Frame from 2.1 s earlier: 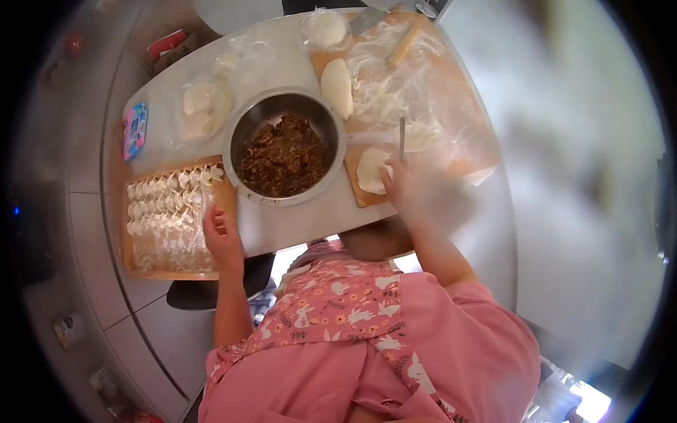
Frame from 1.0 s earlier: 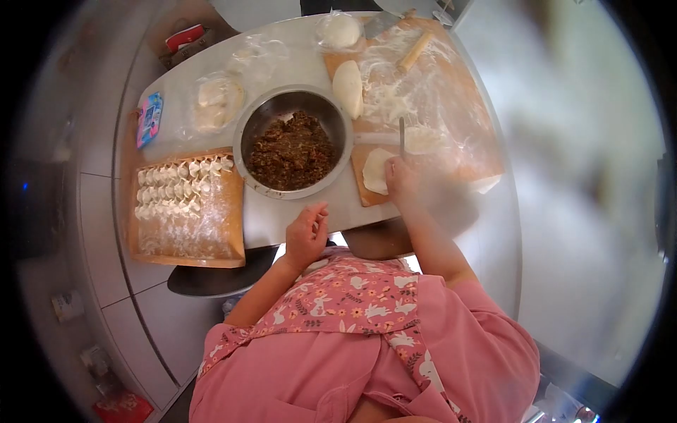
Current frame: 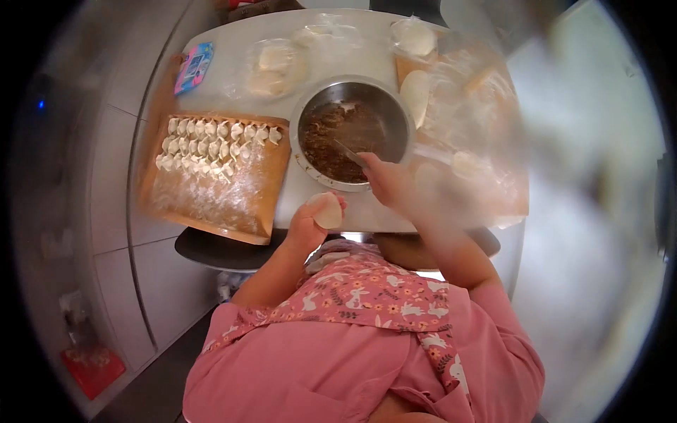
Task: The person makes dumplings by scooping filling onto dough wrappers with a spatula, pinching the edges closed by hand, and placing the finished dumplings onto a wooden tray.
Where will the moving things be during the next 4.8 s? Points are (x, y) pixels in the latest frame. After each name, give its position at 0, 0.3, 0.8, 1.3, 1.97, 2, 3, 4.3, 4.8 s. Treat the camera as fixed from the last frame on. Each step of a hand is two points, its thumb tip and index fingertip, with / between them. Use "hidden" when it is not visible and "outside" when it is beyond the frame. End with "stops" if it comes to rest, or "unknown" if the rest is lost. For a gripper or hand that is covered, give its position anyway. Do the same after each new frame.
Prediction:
flat metal filling spatula: (351, 154) (324, 146) (333, 164) (340, 149) (319, 153) (319, 153) (343, 156) (338, 160) (340, 117)
dumpling wrapper: (328, 211) (294, 198) (292, 188) (286, 174) (314, 143) (313, 143) (310, 141) (307, 151) (327, 176)
left hand: (324, 201)/(333, 195) (288, 188)/(295, 183) (282, 177)/(291, 173) (271, 165)/(282, 158) (297, 132)/(313, 127) (301, 134)/(312, 127) (288, 138)/(304, 125) (268, 136)/(305, 133) (333, 179)/(342, 164)
right hand: (369, 171)/(365, 158) (345, 158)/(333, 144) (346, 167)/(341, 162) (355, 155)/(349, 151) (352, 186)/(334, 165) (353, 186)/(334, 165) (357, 182)/(353, 160) (360, 182)/(342, 159) (335, 172)/(339, 166)

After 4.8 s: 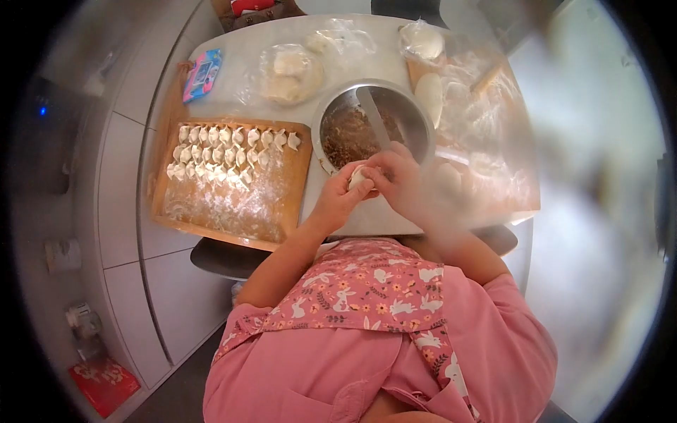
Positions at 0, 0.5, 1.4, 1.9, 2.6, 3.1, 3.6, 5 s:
flat metal filling spatula: (373, 117) (364, 131) (312, 165) (311, 156) (384, 139) (448, 135) (469, 159) (477, 150)
dumpling wrapper: (360, 178) (369, 191) (341, 228) (322, 201) (252, 181) (256, 167) (258, 166) (260, 179)
dumpling wrapper: hidden hidden hidden hidden hidden hidden (446, 182) (434, 173)
left hand: (369, 180)/(375, 165) (349, 177)/(370, 169) (332, 207)/(357, 190) (328, 193)/(336, 182) (259, 180)/(256, 180) (264, 160)/(260, 161) (266, 154)/(260, 152) (330, 158)/(336, 154)
right hand: (370, 173)/(373, 167) (356, 211)/(366, 179) (342, 207)/(337, 217) (320, 193)/(327, 201) (369, 179)/(376, 179) (432, 163)/(430, 168) (446, 186)/(451, 182) (444, 173)/(443, 174)

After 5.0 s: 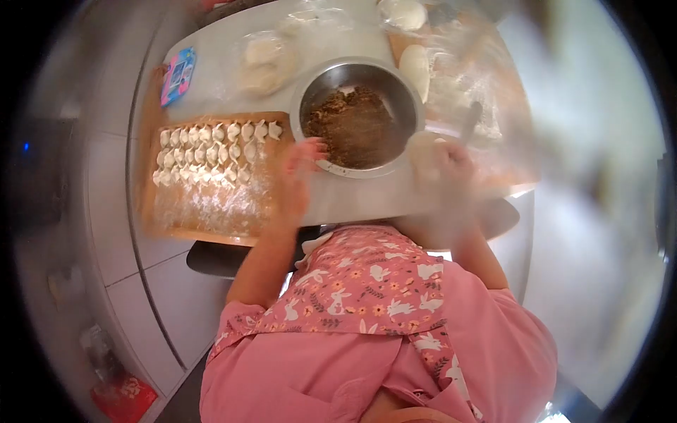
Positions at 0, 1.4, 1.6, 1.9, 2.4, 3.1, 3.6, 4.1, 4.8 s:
flat metal filling spatula: (470, 124) (352, 151) (341, 138) (347, 134) (330, 144) (339, 142) (367, 140) (349, 125) (383, 108)
dumpling wrapper: (425, 151) (297, 176) (289, 165) (310, 143) (315, 132) (306, 136) (308, 137) (339, 159) (349, 175)
left hand: (308, 147)/(315, 141) (285, 172)/(291, 164) (283, 161)/(286, 153) (292, 137)/(305, 125) (290, 122)/(312, 115) (273, 126)/(301, 117) (285, 130)/(301, 118) (305, 142)/(340, 134) (332, 162)/(350, 159)
right hand: (436, 150)/(434, 151) (363, 150)/(357, 152) (361, 142)/(354, 150) (367, 138)/(356, 142) (371, 169)/(349, 150) (381, 173)/(358, 152) (394, 168)/(375, 146) (362, 180)/(354, 168) (364, 182)/(375, 163)

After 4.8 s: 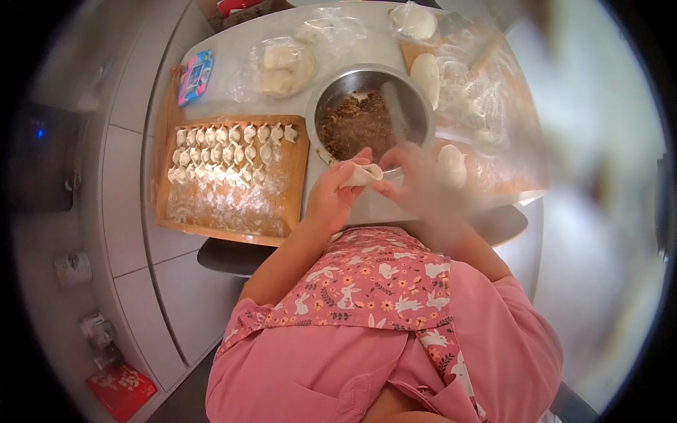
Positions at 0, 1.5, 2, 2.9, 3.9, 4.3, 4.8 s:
flat metal filling spatula: (395, 112) (330, 137) (407, 121) (453, 138) (382, 149) (374, 165) (362, 162)
dumpling wrapper: (362, 174) (343, 184) (275, 152) stops
dumpling wrapper: hidden hidden hidden (446, 162) (334, 197) (329, 194) (308, 168)
left hand: (346, 162)/(363, 160) (330, 174)/(355, 165) (280, 149)/(276, 145) (277, 146)/(271, 143) (332, 189)/(340, 183) (319, 183)/(326, 177) (304, 168)/(305, 158)
right hand: (376, 182)/(386, 164) (347, 180)/(355, 185) (401, 158)/(401, 174) (445, 168)/(448, 164) (399, 157)/(395, 147) (392, 167)/(387, 165) (380, 167)/(373, 169)

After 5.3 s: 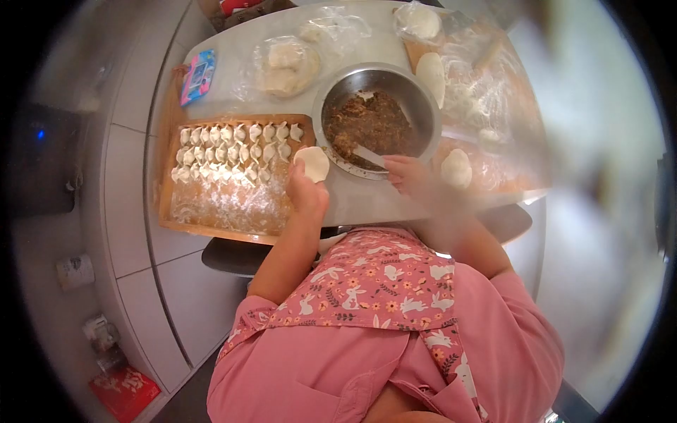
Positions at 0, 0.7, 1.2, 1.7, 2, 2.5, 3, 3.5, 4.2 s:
flat metal filling spatula: (370, 157) (355, 152) (358, 146) (374, 123) (396, 111) (392, 122) (343, 148) (342, 134) (349, 121)
dumpling wrapper: (311, 164) (337, 140) (342, 138) (367, 157) (371, 165) (383, 178) (368, 186) (372, 208) (347, 185)
left hand: (302, 158)/(305, 148) (336, 129)/(340, 124) (307, 129)/(333, 117) (341, 136)/(375, 137) (378, 164)/(384, 156) (364, 165)/(378, 160) (365, 174)/(386, 168) (355, 179)/(387, 166) (339, 182)/(342, 178)
right hand: (385, 164)/(379, 163) (395, 180)/(375, 157) (396, 181)/(374, 157) (387, 176)/(378, 166) (386, 164)/(390, 160) (377, 198)/(389, 173) (375, 178)/(364, 182) (369, 176)/(357, 189) (346, 190)/(361, 178)

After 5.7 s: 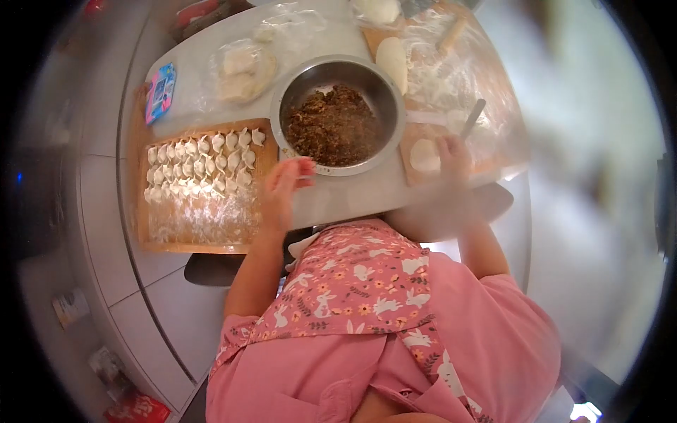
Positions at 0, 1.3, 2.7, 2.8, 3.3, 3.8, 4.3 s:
flat metal filling spatula: (472, 119) (345, 155) (311, 156) (307, 154) (317, 127) (327, 110) (315, 121)
dumpling wrapper: (425, 154) (303, 189) (300, 147) (292, 144) (310, 160) (324, 171) (344, 176)
left hand: (295, 164)/(306, 160) (292, 182)/(296, 174) (271, 140)/(292, 126) (263, 140)/(285, 126) (266, 145)/(309, 138) (332, 170)/(341, 160) (323, 172)/(342, 165)
right hand: (438, 141)/(439, 140) (367, 154)/(356, 152) (362, 178)/(333, 162) (364, 179)/(334, 163) (341, 182)/(333, 165) (337, 167)/(341, 160) (324, 191)/(328, 167)

